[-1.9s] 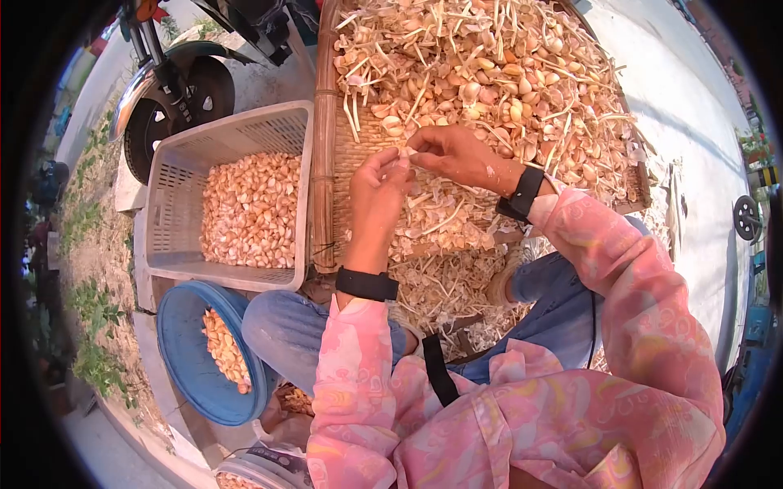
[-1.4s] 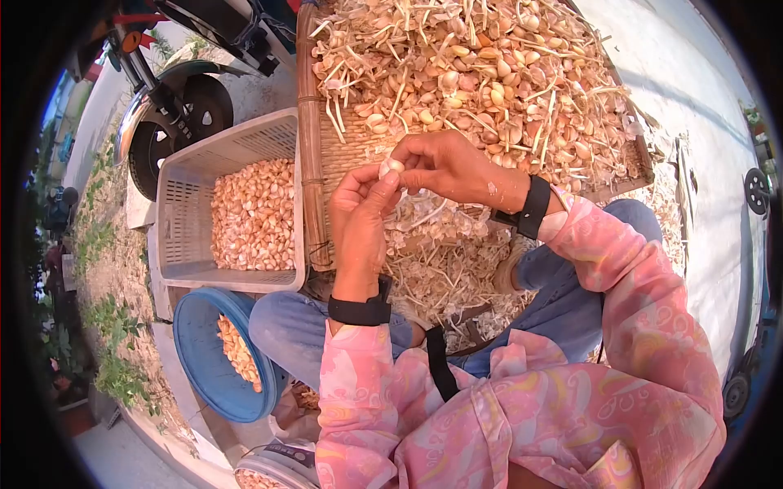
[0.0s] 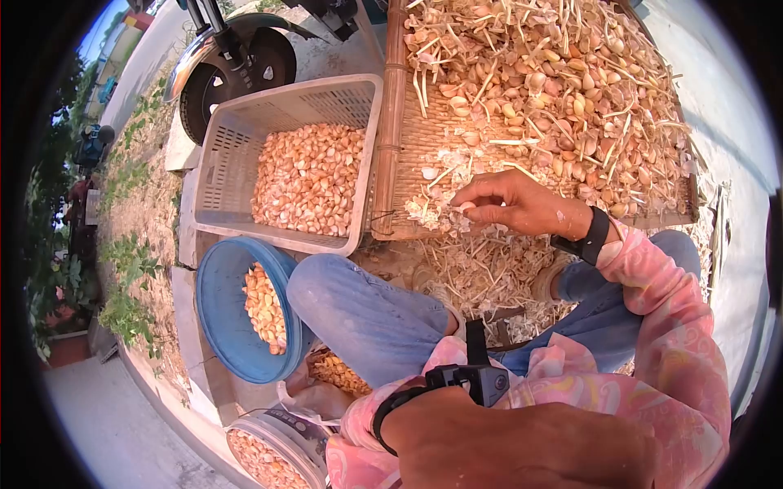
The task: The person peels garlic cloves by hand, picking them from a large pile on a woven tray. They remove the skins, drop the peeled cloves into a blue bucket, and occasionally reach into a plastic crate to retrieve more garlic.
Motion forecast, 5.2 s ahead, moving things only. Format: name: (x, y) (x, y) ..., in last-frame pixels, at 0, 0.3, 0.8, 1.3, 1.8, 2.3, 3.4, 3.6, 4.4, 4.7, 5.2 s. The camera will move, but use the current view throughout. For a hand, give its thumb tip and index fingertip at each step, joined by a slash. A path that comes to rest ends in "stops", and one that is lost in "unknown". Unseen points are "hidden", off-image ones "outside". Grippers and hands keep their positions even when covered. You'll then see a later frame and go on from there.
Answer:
garlic clove: hidden hidden hidden (483, 356) (322, 179) hidden hidden hidden hidden hidden hidden
garlic clove: (466, 208) (458, 202) (450, 198) (458, 177) hidden hidden (444, 199) (479, 198) hidden hidden hidden
right hand: (470, 216)/(457, 205) (461, 209)/(450, 202) (455, 206)/(442, 200) (463, 189)/(446, 175) (617, 390)/(583, 400) (674, 443)/(662, 455) (454, 200)/(465, 189) (486, 184)/(495, 193) (461, 95)/(452, 81) (470, 120)/(459, 109) (496, 147)/(499, 138)

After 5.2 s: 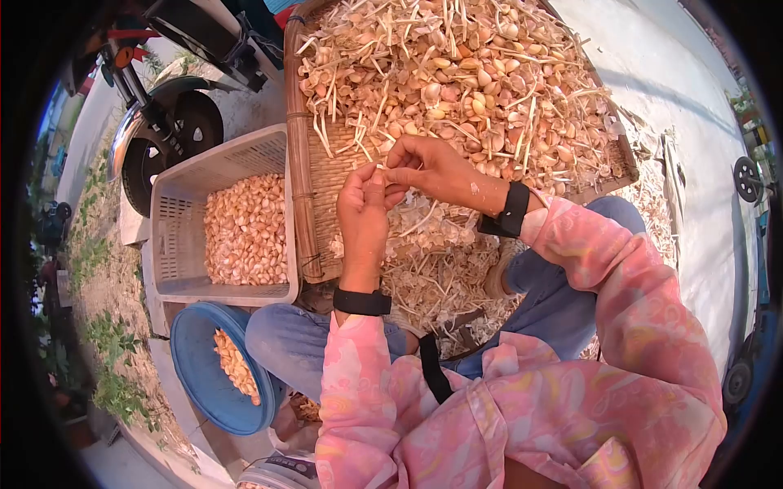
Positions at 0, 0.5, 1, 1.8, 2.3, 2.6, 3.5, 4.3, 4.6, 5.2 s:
garlic clove: (380, 177) (375, 205) hidden hidden hidden hidden hidden hidden hidden hidden
garlic clove: hidden hidden (341, 153) (382, 188) (391, 226) (386, 229) hidden hidden hidden hidden
left hand: (377, 173)/(381, 161) (375, 216)/(377, 204) outside (321, 247)/(326, 230) (384, 224)/(390, 213) (379, 229)/(386, 217) (374, 230)/(376, 219) outside outside outside
right hand: (388, 175)/(392, 164) (399, 216)/(399, 213) (341, 168)/(330, 156) (386, 177)/(390, 179) (389, 211)/(399, 199) (383, 217)/(397, 209) (374, 233)/(387, 223) (379, 144)/(379, 136) (370, 154)/(363, 149) (405, 177)/(393, 166)

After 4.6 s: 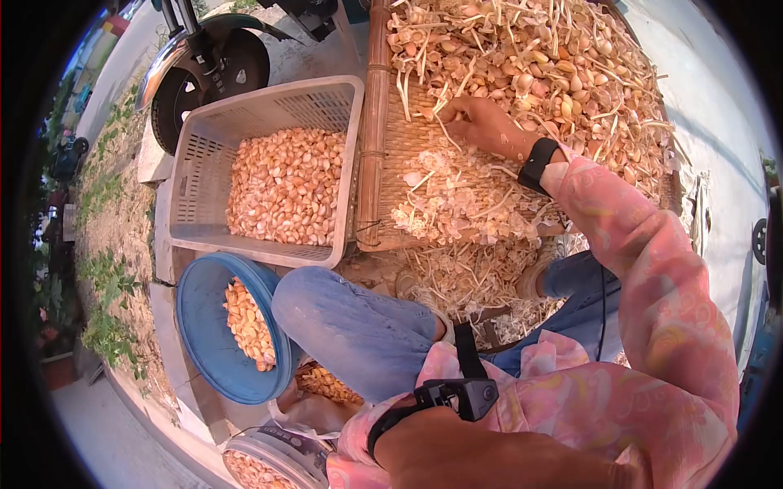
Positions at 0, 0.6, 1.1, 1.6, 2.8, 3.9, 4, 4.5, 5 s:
garlic clove: hidden (488, 157) hidden hidden (503, 213) hidden hidden hidden hidden
garlic clove: hidden hidden hidden hidden hidden (466, 166) (472, 181) hidden hidden
right hand: (455, 128)/(447, 120) (504, 160)/(492, 146) (522, 143)/(508, 139) (528, 138)/(519, 139) (516, 185)/(516, 179) (472, 169)/(468, 162) (477, 183)/(472, 176) (524, 132)/(520, 126) (509, 150)/(514, 141)

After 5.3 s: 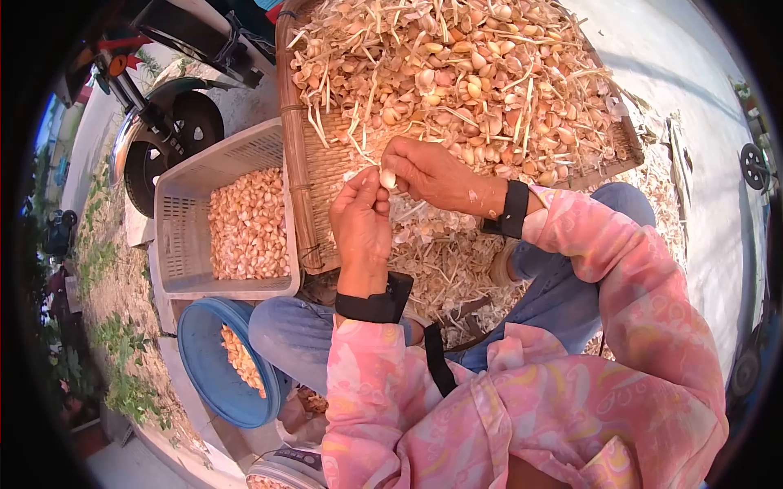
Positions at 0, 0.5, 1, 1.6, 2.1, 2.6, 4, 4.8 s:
garlic clove: (388, 178) (366, 186) hidden hidden hidden hidden hidden hidden
garlic clove: hidden hidden hidden (361, 163) hidden hidden (331, 239) hidden
left hand: (370, 171)/(375, 166) (349, 184)/(356, 175) (385, 112)/(381, 104) (352, 145)/(367, 145) outside outside (304, 234)/(314, 215) (323, 150)/(327, 135)
right hand: (385, 165)/(393, 167) (390, 178)/(397, 182) (403, 207)/(405, 204) (407, 173)/(409, 173) (385, 131)/(377, 126) (384, 140)/(381, 139) (336, 246)/(330, 234) (381, 135)/(373, 128)

